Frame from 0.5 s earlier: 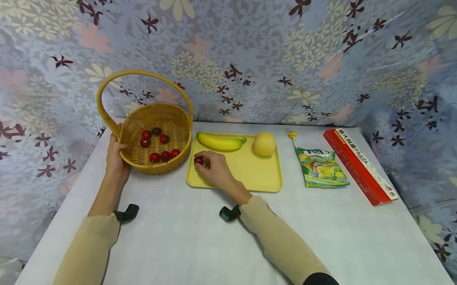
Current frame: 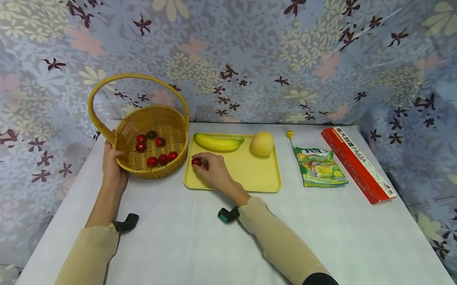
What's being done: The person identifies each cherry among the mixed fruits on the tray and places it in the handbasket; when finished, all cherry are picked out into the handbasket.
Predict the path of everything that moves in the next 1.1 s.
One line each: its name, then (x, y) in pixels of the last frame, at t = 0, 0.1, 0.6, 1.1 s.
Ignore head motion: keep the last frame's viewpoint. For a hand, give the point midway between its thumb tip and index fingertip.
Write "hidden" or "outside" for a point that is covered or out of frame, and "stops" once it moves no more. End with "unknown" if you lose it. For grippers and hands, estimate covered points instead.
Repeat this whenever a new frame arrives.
dark red cherry: (196, 162) (196, 161) (190, 144) (176, 152)
right hand: (199, 162) (200, 161) (192, 144) (179, 140)

